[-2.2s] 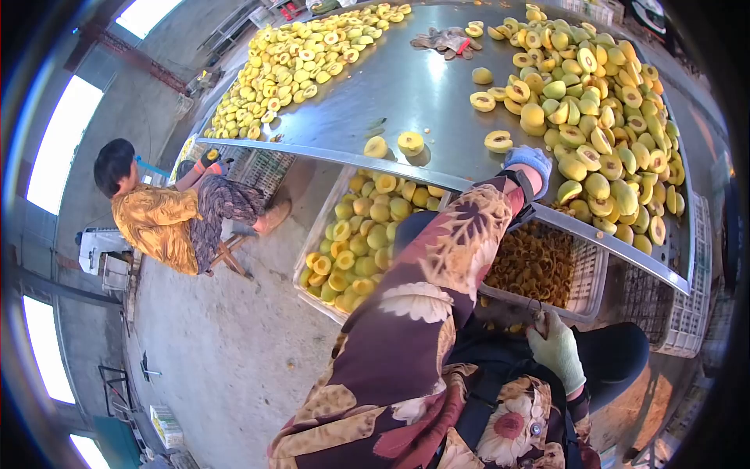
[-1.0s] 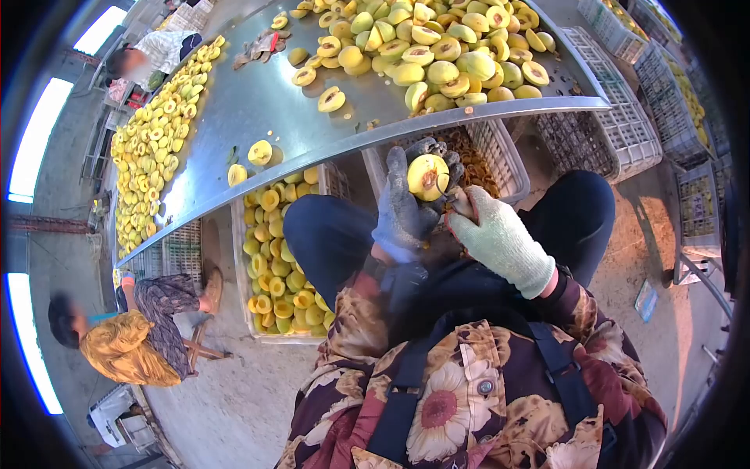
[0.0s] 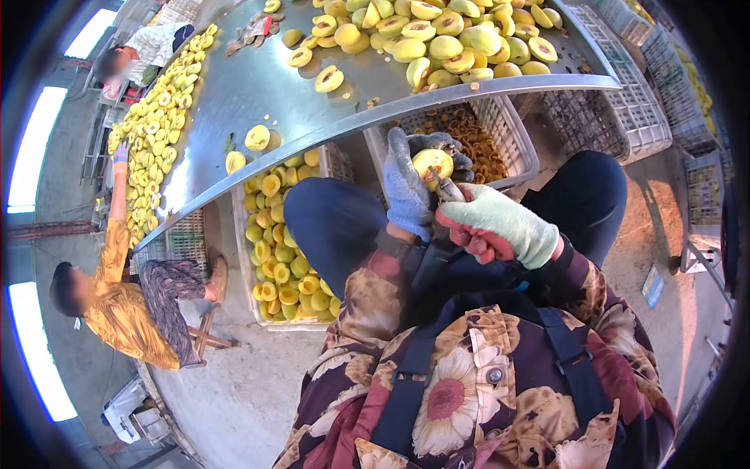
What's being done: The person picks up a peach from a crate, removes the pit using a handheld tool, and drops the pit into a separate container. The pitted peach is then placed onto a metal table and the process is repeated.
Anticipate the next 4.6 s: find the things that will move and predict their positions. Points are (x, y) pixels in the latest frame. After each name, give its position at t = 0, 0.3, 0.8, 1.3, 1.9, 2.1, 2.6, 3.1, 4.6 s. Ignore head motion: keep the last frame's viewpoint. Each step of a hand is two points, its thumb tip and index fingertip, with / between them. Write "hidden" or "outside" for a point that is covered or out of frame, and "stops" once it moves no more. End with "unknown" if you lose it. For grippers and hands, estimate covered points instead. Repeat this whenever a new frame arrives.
metal pitting tool: (446, 188) (447, 193) (469, 175) (481, 159) (477, 179) (474, 180) (484, 179) (496, 188) (453, 175)
yellow peach half: (432, 165) (439, 171) (451, 147) (382, 162) hidden hidden hidden hidden hidden
yellow peach half: (409, 49) (409, 49) (409, 49) (409, 49) (409, 49) (409, 49) (409, 49) (405, 51) (429, 168)
left hand: (394, 130)/(442, 139) (415, 138)/(446, 147) (419, 118)/(456, 123) (371, 144)/(372, 128) (279, 190)/(258, 186) (282, 192)/(274, 186) (280, 191)/(272, 194) (416, 78)/(396, 70) (455, 161)/(440, 133)
right hand: (443, 214)/(449, 218) (450, 212)/(451, 228) (478, 195)/(474, 210) (477, 175)/(481, 178) (477, 193)/(484, 196) (472, 194)/(480, 197) (482, 197)/(491, 192) (499, 205)/(495, 197) (454, 194)/(460, 187)

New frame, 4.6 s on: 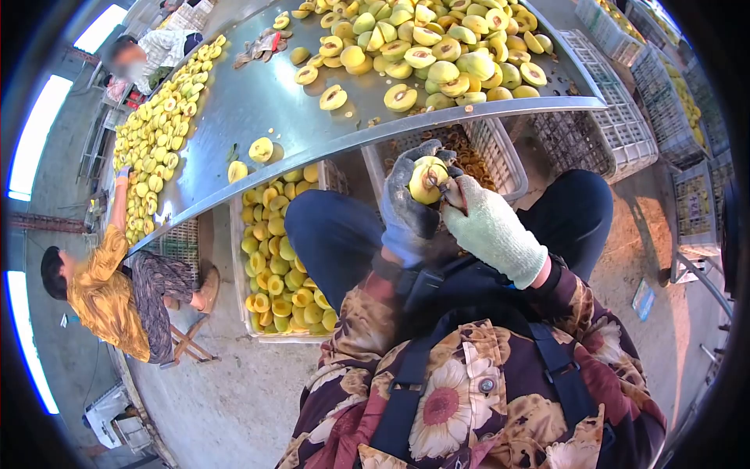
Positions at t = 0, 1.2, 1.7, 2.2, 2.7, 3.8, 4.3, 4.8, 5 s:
metal pitting tool: (448, 188) (443, 214) (452, 194) (482, 159) (467, 195) (460, 213) (472, 203) (477, 203) (485, 198)
yellow peach half: (427, 179) (437, 195) (449, 174) (394, 174) (253, 301) hidden hidden hidden hidden
left hand: (450, 175)/(437, 149) (426, 146)/(450, 173) (419, 135)/(452, 153) (375, 146)/(403, 141) (256, 294)/(248, 286) (278, 242)/(258, 238) (282, 227)/(264, 219) (393, 87)/(372, 75) (405, 77)/(382, 72)
right hand: (449, 205)/(454, 199) (447, 235)/(448, 243) (464, 208)/(459, 221) (485, 174)/(491, 169) (464, 207)/(469, 199) (457, 222)/(465, 217) (470, 213)/(479, 207) (474, 210)/(486, 208) (483, 205)/(493, 202)

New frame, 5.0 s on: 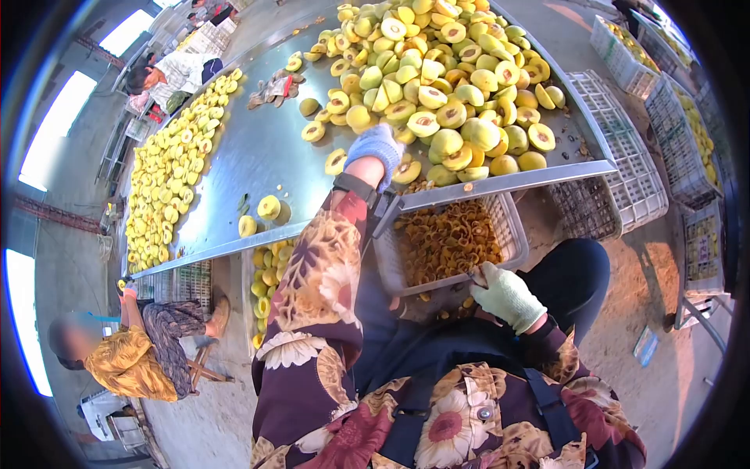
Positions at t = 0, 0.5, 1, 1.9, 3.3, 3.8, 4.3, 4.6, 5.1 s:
metal pitting tool: (477, 277) (474, 272) (469, 264) (458, 249) (432, 276) (424, 288) stops
yellow peach half: (423, 123) (426, 119) (479, 215) hidden (418, 265) (413, 271) (422, 269) (420, 266) (426, 265)
left hand: (407, 146)/(385, 138) (427, 117)/(411, 120) (475, 226)/(457, 207) (450, 255)/(452, 236) (395, 242)/(424, 242) (382, 243)/(421, 251) (402, 247)/(417, 249) (395, 241)/(415, 246) (399, 236)/(426, 246)
right hand: (474, 284)/(485, 281) (469, 282)/(477, 280) (511, 213)/(504, 209) (449, 260)/(451, 244) (430, 289)/(435, 277) (418, 306)/(425, 307) (419, 311)/(427, 311) (421, 307)/(424, 306) (425, 306)/(428, 311)

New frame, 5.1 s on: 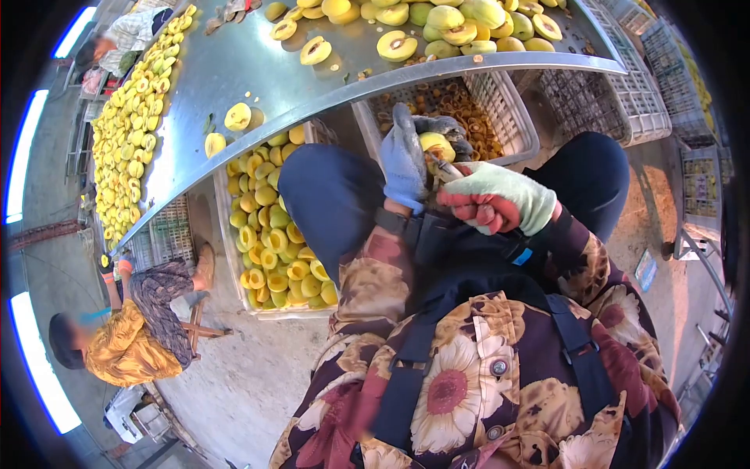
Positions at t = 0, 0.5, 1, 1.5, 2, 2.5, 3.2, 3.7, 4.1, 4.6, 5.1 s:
metal pitting tool: (446, 171) (453, 172) (471, 133) (503, 133) (495, 151) (480, 157) (482, 162) (482, 163) (483, 162) (485, 157) (498, 159)
yellow peach half: (436, 148) (443, 145) (448, 138) (371, 133) hidden hidden hidden hidden hidden hidden hidden
left hand: (401, 113)/(433, 127) (404, 103)/(454, 119) (429, 112)/(437, 102) (361, 119)/(339, 83) (258, 213)/(253, 203) (307, 216)/(301, 207) (288, 212)/(286, 203) (280, 211)/(285, 188) (279, 195)/(280, 196) (263, 165)/(253, 160) (408, 50)/(381, 32)
right hand: (448, 189)/(451, 197) (460, 186)/(456, 200) (470, 148)/(471, 136) (493, 144)/(493, 137) (486, 162)/(488, 157) (475, 171)/(481, 163) (479, 174)/(484, 157) (477, 172)/(484, 157) (479, 174)/(486, 163) (480, 168)/(489, 163) (493, 170)/(504, 163)

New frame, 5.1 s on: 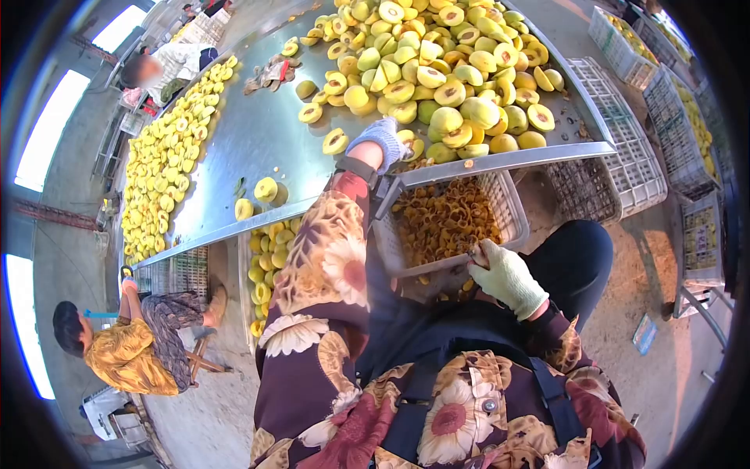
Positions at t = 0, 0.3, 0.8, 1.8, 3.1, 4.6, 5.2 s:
metal pitting tool: (478, 254) (486, 239) (470, 236) (434, 258) (425, 275) (469, 236) (476, 243)
yellow peach half: (409, 145) (413, 142) (435, 251) (413, 245) (420, 256) (258, 262) hidden
left hand: (413, 151)/(392, 130) (419, 154)/(405, 133) (441, 252)/(443, 243) (386, 233)/(416, 217) (400, 228)/(421, 233) (258, 257)/(248, 246) (307, 252)/(305, 242)
right hand: (473, 264)/(484, 257) (479, 249)/(487, 244) (455, 247)/(450, 229) (432, 269)/(444, 262) (420, 295)/(424, 293) (465, 250)/(470, 250) (468, 254)/(475, 254)

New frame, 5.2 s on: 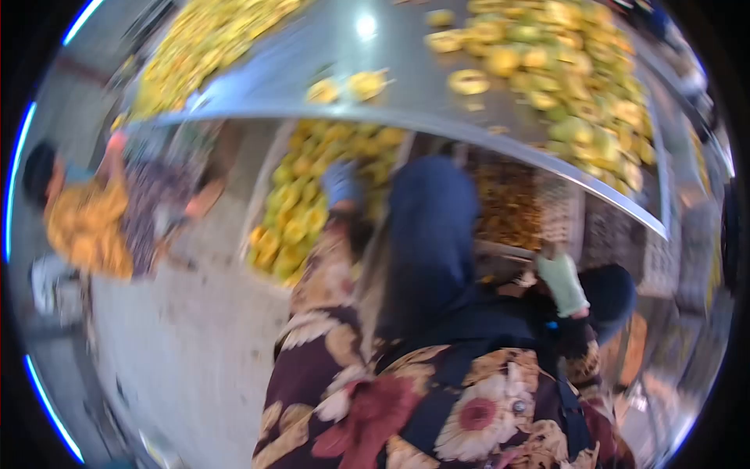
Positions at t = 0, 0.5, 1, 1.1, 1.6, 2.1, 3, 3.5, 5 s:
metal pitting tool: (548, 249) (552, 245) (564, 254) (565, 251) (564, 241) (550, 212) (529, 227) (534, 235) (536, 246)
yellow-green peach half: (573, 130) (573, 130) (568, 142) (567, 145) (558, 166) (543, 196) (527, 206) (534, 213) hidden
left hand: (364, 174)/(366, 163) (431, 119)/(411, 112) (594, 147)/(581, 115) (595, 145)/(581, 113) (572, 166)/(575, 160) (567, 195)/(559, 189) (546, 183)/(537, 175) (543, 172)/(550, 191) (343, 222)/(343, 202)
right hand: (538, 254)/(541, 258) (547, 252)/(554, 254) (560, 266)/(561, 261) (561, 263)/(562, 259) (561, 247)/(567, 245) (539, 229)/(549, 226) (518, 249)/(520, 251) (529, 252)/(518, 261) (530, 253)/(534, 252)

